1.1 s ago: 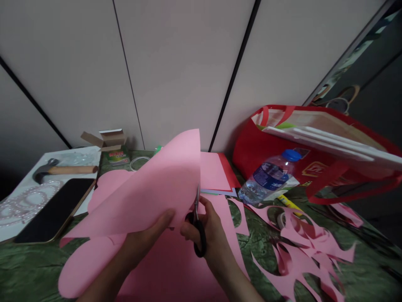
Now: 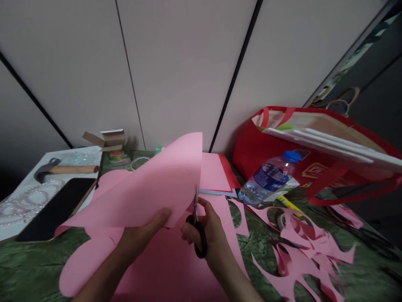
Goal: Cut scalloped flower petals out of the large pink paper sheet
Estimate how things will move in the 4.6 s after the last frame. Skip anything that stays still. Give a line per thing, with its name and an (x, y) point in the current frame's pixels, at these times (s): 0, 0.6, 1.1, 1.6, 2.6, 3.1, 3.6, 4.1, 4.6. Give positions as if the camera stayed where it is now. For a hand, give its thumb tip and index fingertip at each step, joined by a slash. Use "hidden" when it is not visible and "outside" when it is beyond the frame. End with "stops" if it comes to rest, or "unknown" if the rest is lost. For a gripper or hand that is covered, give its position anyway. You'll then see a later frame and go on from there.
left hand: (167, 205)/(159, 198) (163, 204)/(160, 194) (168, 209)/(165, 202) (166, 208)/(165, 206) (163, 205)/(157, 200) (161, 201)/(160, 205) (172, 209)/(168, 229) (173, 209)/(167, 227) (168, 207)/(164, 224)

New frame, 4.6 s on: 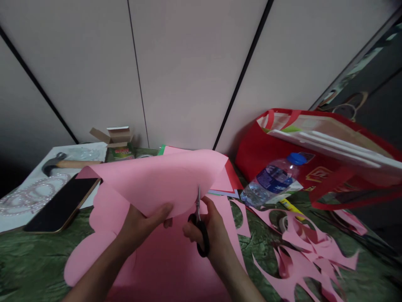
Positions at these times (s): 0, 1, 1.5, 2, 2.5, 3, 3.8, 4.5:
large pink paper sheet: (161, 178) (162, 177) (162, 183) (159, 183) (157, 184) (161, 185) stops
black-handled scissors: (199, 220) (197, 221) (197, 224) (188, 227) (187, 230) (195, 224) stops
left hand: (173, 203)/(168, 219) (167, 201)/(168, 206) (189, 239)/(194, 223) unknown
right hand: (182, 225)/(196, 197) (179, 228)/(195, 199) (178, 221)/(186, 216) (172, 229)/(182, 224) (167, 244)/(176, 229) (177, 232)/(181, 229) (178, 227)/(183, 227) (178, 229)/(183, 228)

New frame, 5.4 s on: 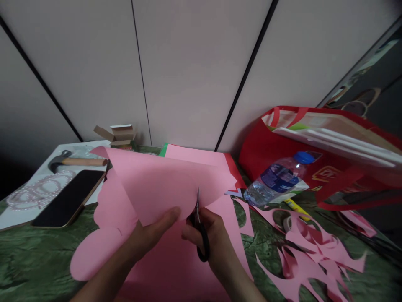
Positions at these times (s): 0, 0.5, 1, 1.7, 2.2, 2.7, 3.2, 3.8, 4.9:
large pink paper sheet: (166, 183) (167, 182) (168, 183) (168, 180) (167, 183) (177, 186) (177, 185) (177, 186) (174, 182)
black-handled scissors: (198, 221) (198, 221) (197, 222) (196, 223) (192, 226) stops
left hand: (178, 206)/(171, 198) (175, 207)/(168, 202) (172, 206)/(169, 203) (171, 205)/(166, 200) (179, 201)/(174, 205) (178, 205)/(171, 196) (178, 205)/(171, 196) (175, 205)/(173, 198) (178, 206)/(175, 215)
right hand: (180, 229)/(189, 227) (179, 230)/(185, 224) (178, 231)/(182, 225) (178, 231)/(183, 225) (174, 234)/(176, 227) (177, 234)/(188, 236) (177, 234)/(184, 229) (175, 235)/(181, 219) (176, 230)/(176, 221)

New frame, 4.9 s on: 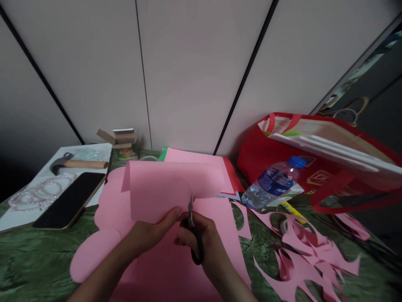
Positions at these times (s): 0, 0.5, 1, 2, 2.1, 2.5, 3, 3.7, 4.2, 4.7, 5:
large pink paper sheet: (175, 185) (179, 187) (179, 188) (179, 189) (179, 189) (179, 191) (179, 190) (180, 191) (180, 191) (182, 188) (181, 191)
right hand: (176, 231)/(176, 222) (176, 234)/(183, 230) (177, 233)/(180, 228) (175, 229)/(180, 233) (176, 231)/(179, 231) (174, 234)/(182, 231) (176, 234)/(179, 227) (175, 236)/(179, 229) (175, 235)/(180, 231) (175, 235)/(182, 236) (171, 236)/(178, 237)

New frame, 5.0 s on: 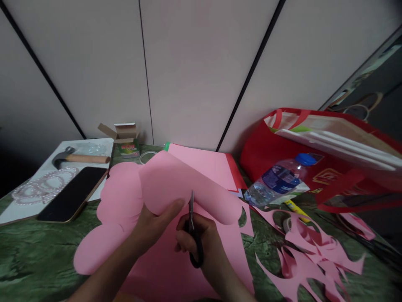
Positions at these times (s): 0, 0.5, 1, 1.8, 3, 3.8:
left hand: (182, 198)/(180, 200) (185, 205)/(183, 207) (186, 204)/(184, 205) (187, 207)/(183, 223) (185, 206)/(184, 213) (181, 199)/(180, 196)

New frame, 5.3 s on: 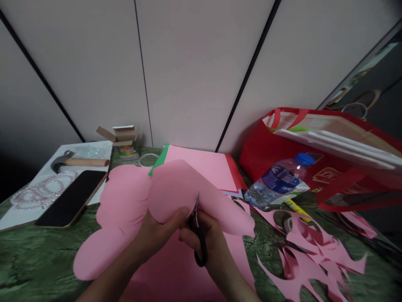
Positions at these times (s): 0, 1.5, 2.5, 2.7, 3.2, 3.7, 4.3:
large pink paper sheet: (192, 193) (194, 192) (193, 192) (192, 192) (191, 188) (194, 188) (204, 188)
left hand: (186, 207)/(182, 210) (183, 211)/(176, 227) (181, 210)/(169, 226) (179, 209)/(167, 227) (177, 197)/(176, 203) (182, 205)/(178, 208) (181, 205)/(175, 213)

